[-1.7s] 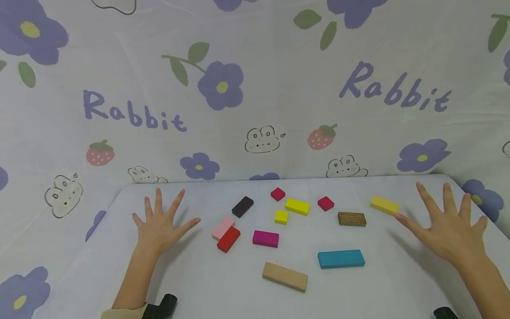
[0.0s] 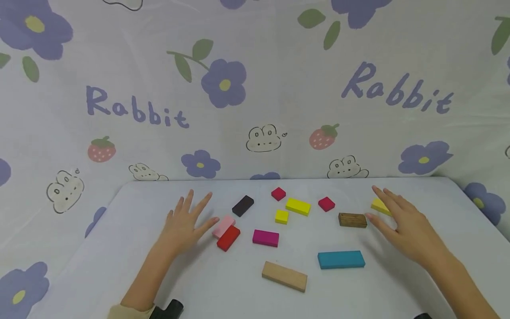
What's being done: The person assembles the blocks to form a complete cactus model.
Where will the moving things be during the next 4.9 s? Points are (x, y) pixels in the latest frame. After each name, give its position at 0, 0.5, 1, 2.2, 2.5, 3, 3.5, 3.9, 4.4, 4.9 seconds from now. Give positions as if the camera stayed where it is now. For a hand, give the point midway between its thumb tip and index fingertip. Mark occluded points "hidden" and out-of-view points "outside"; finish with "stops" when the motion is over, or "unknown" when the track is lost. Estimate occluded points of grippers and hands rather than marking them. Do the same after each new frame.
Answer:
long light wood block: (284, 276) (284, 276) (284, 276) (283, 281) (283, 287) (284, 289) (284, 290) (285, 290) (291, 289) (292, 289)
long teal block: (341, 260) (341, 260) (341, 260) (343, 267) (340, 269) (339, 269) (339, 270) (337, 269) (331, 264) (319, 251)
left hand: (222, 202) (239, 204) (258, 220) (277, 262) (280, 270) (283, 275) (288, 275) (289, 276) (294, 277) (294, 274)
right hand: (362, 197) (352, 205) (340, 217) (341, 247) (340, 253) (336, 256) (336, 257) (334, 256) (328, 251) (317, 241)

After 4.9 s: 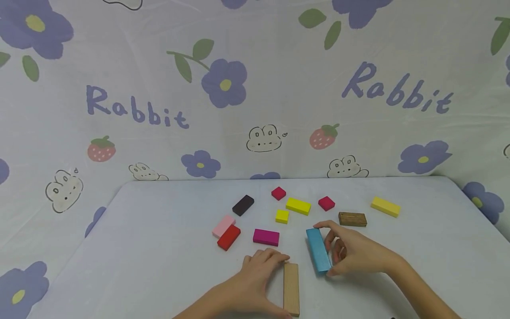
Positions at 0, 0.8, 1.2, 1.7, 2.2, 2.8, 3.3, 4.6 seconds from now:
long light wood block: (292, 289) (292, 289) (292, 290) (292, 289) (292, 289) (292, 289) (292, 291) (291, 305)
long teal block: (319, 251) (301, 240) (296, 242) (294, 243) (294, 244) (291, 244) (290, 245) (290, 258)
right hand: (317, 240) (302, 230) (298, 232) (297, 233) (297, 232) (294, 232) (293, 234) (294, 240)

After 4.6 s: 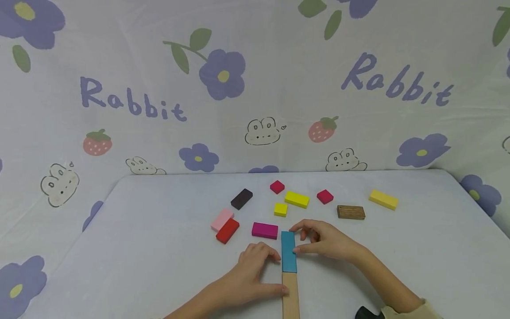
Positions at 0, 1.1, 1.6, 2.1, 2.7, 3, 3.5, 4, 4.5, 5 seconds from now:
brown wood-grain block: (351, 212) (351, 212) (351, 212) (351, 212) (351, 212) (351, 212) (350, 211) (342, 208) (329, 211) (317, 220)
right hand: (292, 233) (299, 220) (320, 206) (340, 196) (341, 205) (342, 207) (340, 205) (334, 203) (323, 205) (312, 214)

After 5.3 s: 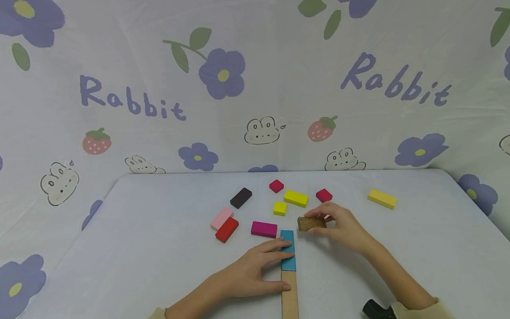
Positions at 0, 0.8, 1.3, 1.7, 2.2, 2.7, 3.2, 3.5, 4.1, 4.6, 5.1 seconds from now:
brown wood-grain block: (312, 223) (307, 234) stops
right hand: (306, 218) (301, 227) (301, 229) (301, 230) (301, 231) (310, 219) (332, 198) (348, 186) (368, 184) (374, 188) (374, 191)

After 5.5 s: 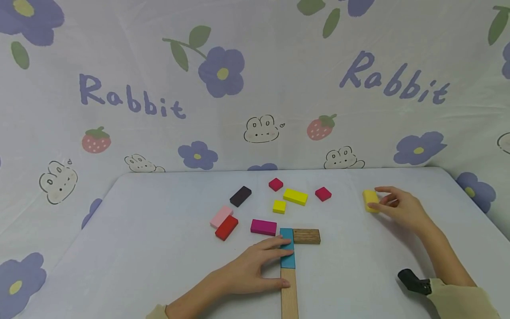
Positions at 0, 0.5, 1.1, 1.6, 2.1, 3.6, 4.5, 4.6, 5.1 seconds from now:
pale yellow rectangular block: (371, 201) (371, 201) (369, 198) (368, 196) (364, 194) (333, 205) (320, 215) stops
right hand: (366, 193) (364, 196) (363, 195) (360, 192) (357, 190) (328, 201) (317, 210) stops

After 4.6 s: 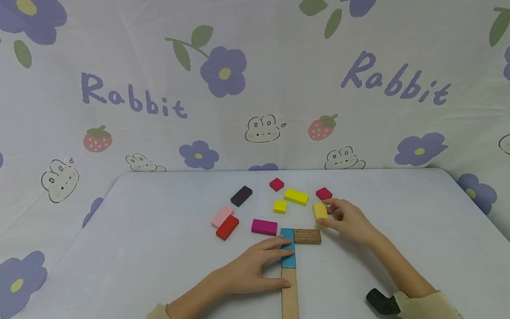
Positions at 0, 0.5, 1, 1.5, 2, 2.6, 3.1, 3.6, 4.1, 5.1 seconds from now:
right hand: (318, 209) (319, 207) (317, 209) (316, 210) (316, 210) (316, 211) (316, 210) (321, 201) (323, 190) (319, 193)

